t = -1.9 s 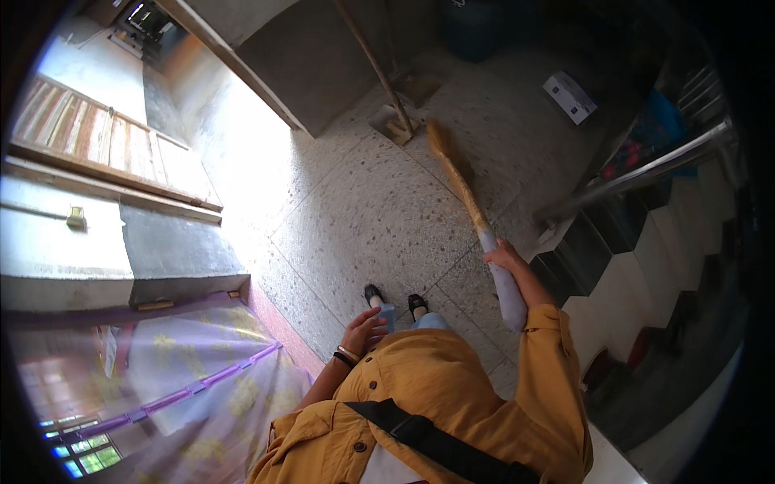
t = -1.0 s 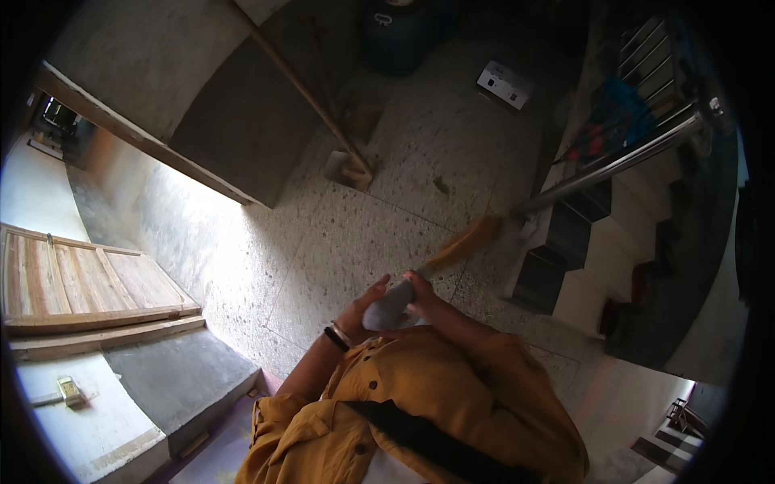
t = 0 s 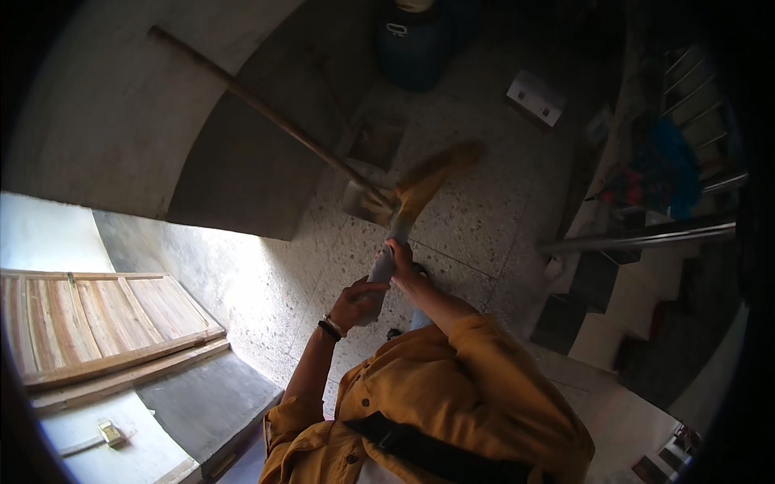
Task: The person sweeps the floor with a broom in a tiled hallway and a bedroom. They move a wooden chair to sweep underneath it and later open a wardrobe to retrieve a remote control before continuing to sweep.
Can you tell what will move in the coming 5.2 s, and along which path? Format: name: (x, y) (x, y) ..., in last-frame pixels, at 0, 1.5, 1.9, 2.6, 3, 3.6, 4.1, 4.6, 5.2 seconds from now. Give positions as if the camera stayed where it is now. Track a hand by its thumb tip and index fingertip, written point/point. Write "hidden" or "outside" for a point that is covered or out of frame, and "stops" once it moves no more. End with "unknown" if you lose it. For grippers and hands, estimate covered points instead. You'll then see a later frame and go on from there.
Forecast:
straw broom with gray wrapped handle: (404, 215) (456, 242) (433, 231) (482, 213) (465, 193) (492, 239) (491, 247) (485, 253) (499, 242)
left hand: (371, 301)/(385, 288) (362, 292)/(373, 282) (358, 299)/(369, 290) (361, 298)/(373, 289) (367, 295)/(378, 286) (364, 289)/(375, 281) (367, 292)/(378, 283) (377, 290)/(388, 281) (375, 289)/(388, 282)
right hand: (388, 242)/(389, 242) (464, 276)/(471, 268) (453, 274)/(460, 250) (489, 256)/(500, 230) (477, 237)/(486, 212) (521, 283)/(525, 254) (521, 299)/(520, 266) (516, 310)/(516, 273) (518, 299)/(527, 267)

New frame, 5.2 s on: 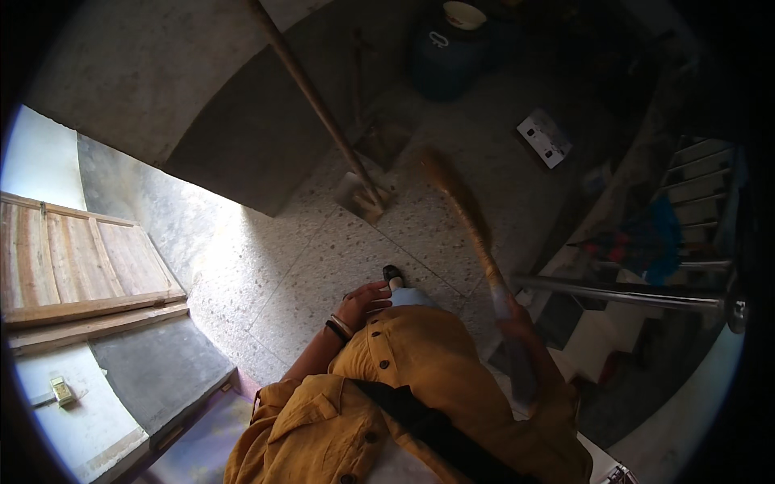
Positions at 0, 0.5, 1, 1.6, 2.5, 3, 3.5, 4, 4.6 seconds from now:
straw broom with gray wrapped handle: (489, 266) (453, 253) (445, 261) (452, 253) (459, 237) (473, 306) (487, 297) (425, 363) (336, 356)
left hand: (375, 289)/(385, 285) (364, 300)/(374, 293) (354, 304)/(363, 295) (357, 304)/(366, 295) (357, 311)/(367, 304) (354, 334)/(363, 329) (366, 373)/(373, 365) (384, 407)/(389, 397) (314, 435)/(317, 425)
right hand: (497, 322)/(509, 295) (448, 284)/(459, 275) (458, 300)/(462, 288) (467, 297)/(470, 280) (458, 275)/(472, 260) (481, 357)/(499, 328) (484, 336)/(493, 310) (465, 401)/(463, 367) (374, 384)/(371, 350)

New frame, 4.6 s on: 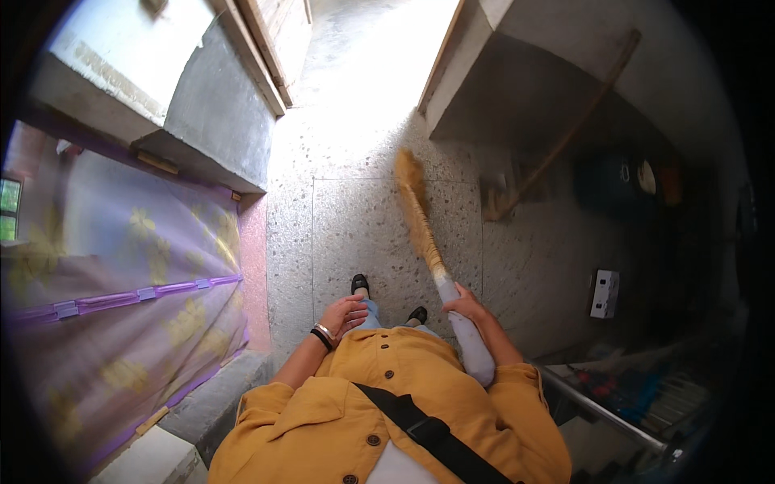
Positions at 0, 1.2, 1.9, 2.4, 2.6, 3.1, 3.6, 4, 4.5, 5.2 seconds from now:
straw broom with gray wrapped handle: (434, 260) (423, 141) (367, 132) (404, 209) (394, 208) (343, 265) (420, 302) (415, 218) (452, 291) (476, 222)
left hand: (356, 302)/(361, 297) (368, 252)/(369, 249) (424, 265)/(419, 261) (453, 290)/(448, 285) (456, 301)/(451, 297) (481, 331)/(475, 327) (473, 314)/(466, 310) (480, 243)/(477, 238) (523, 284)/(522, 278) (529, 267)/(503, 264)
right hand: (445, 309)/(459, 284) (447, 172)/(444, 162) (405, 145)/(398, 135) (457, 190)/(430, 179) (444, 194)/(420, 186) (384, 272)/(368, 257) (463, 262)/(428, 266) (463, 215)/(438, 202) (480, 300)/(447, 288) (474, 243)/(474, 243)

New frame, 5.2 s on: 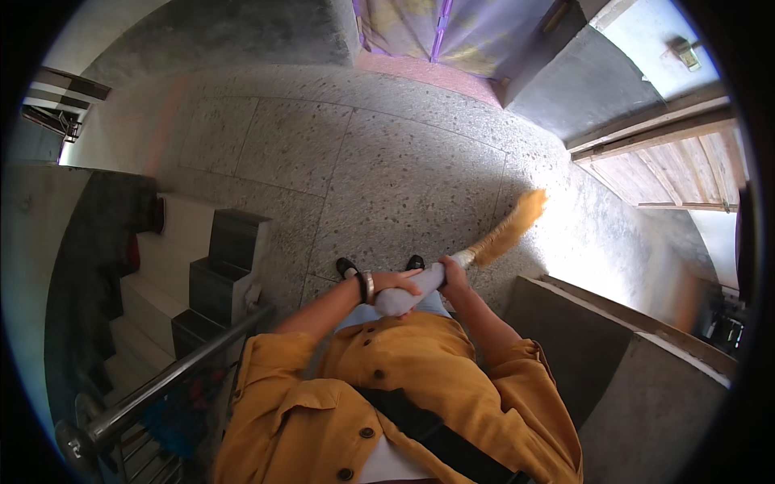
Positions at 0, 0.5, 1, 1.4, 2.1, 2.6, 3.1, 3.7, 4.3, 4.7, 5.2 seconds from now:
straw broom with gray wrapped handle: (470, 255) (331, 241) (279, 228) (282, 267) (269, 170) (281, 128) (232, 107) (186, 136) (183, 90) (230, 48) (280, 9)
left hand: (416, 293)/(417, 274) (272, 316)/(273, 292) (244, 328)/(253, 298) (236, 347)/(246, 320) (232, 255)/(243, 229) (227, 171)/(243, 168) (201, 149)/(210, 143) (162, 170)/(172, 168) (195, 83)/(202, 88) (223, 33)/(237, 33) outside
right hand: (439, 257)/(436, 260) (305, 264)/(312, 270) (273, 263)/(287, 258) (276, 294)/(285, 299) (270, 203)/(276, 204) (272, 158)/(277, 163) (229, 135)/(235, 139) (187, 162)/(194, 169) (304, 121)/(304, 127) (381, 84)/(377, 87) (418, 35)/(414, 38)

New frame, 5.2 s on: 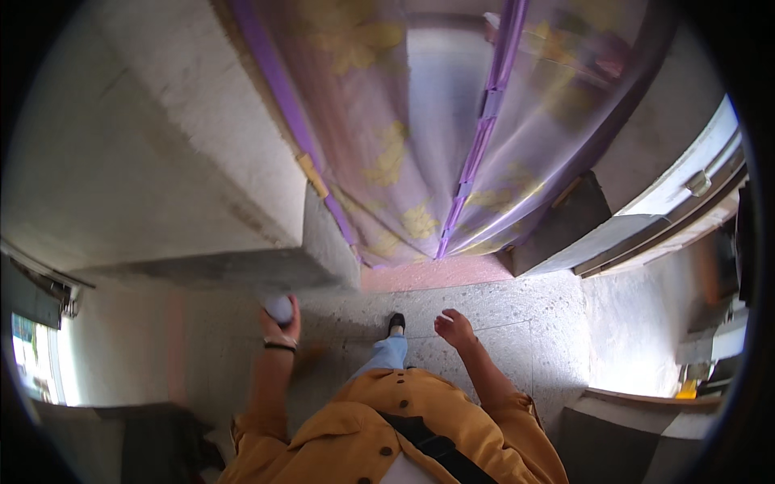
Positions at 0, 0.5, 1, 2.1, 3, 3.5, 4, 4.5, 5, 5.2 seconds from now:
straw broom with gray wrapped handle: (288, 329) (319, 298) (364, 282) (417, 138) (465, 83) (539, 70) (570, 80) (570, 115) (574, 98) (578, 142)
purple floral mesh door curtain: (484, 127) (495, 129) (450, 97) (630, 166) hidden hidden hidden (590, 39) stops
left hand: (265, 304)/(276, 298) (309, 283)/(320, 287) (352, 264)/(361, 269) (402, 113)/(410, 113) (442, 56)/(450, 62) (546, 39)/(551, 44) (556, 50)/(557, 54) (558, 80)/(559, 92) (560, 76)/(563, 88) (550, 75)/(552, 85)
right hand: (449, 311)/(445, 312) (464, 190)/(467, 186) (461, 135)/(459, 135) (593, 113)/(608, 139) (531, 150)/(533, 156) (529, 88)/(524, 94) (559, 94)/(555, 95) (554, 123)/(553, 125) (566, 107)/(563, 109) (567, 138)/(564, 141)

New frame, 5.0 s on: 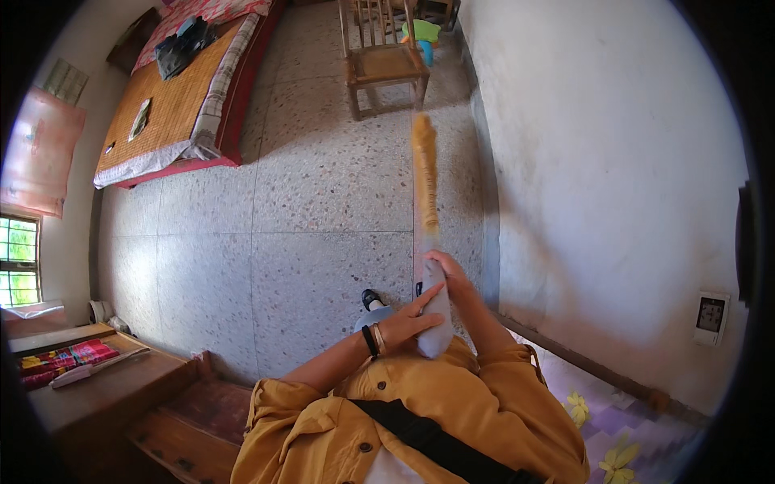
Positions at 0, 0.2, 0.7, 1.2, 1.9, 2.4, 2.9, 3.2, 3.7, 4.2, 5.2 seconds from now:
straw broom with gray wrapped handle: (430, 240) (471, 235) (401, 257) (370, 289) (474, 218) (500, 173) (497, 142) (481, 121) (472, 120) (485, 135) (419, 146)
left hand: (437, 318)/(436, 291) (391, 309)/(394, 289) (336, 328)/(337, 318) (332, 325)/(335, 316) (347, 281)/(350, 274) (386, 215)/(387, 211) (397, 176)/(399, 174) (389, 130)/(393, 131) (366, 109)/(369, 112) (372, 133)/(374, 134) (378, 184)/(378, 181)
right hand: (430, 254)/(428, 259) (465, 261)/(464, 264) (422, 302)/(426, 283) (422, 325)/(413, 303) (484, 244)/(483, 236) (503, 197)/(501, 190) (504, 166)/(503, 158) (497, 144)/(493, 142) (483, 142)/(490, 135) (499, 163)/(502, 152) (468, 148)/(452, 140)

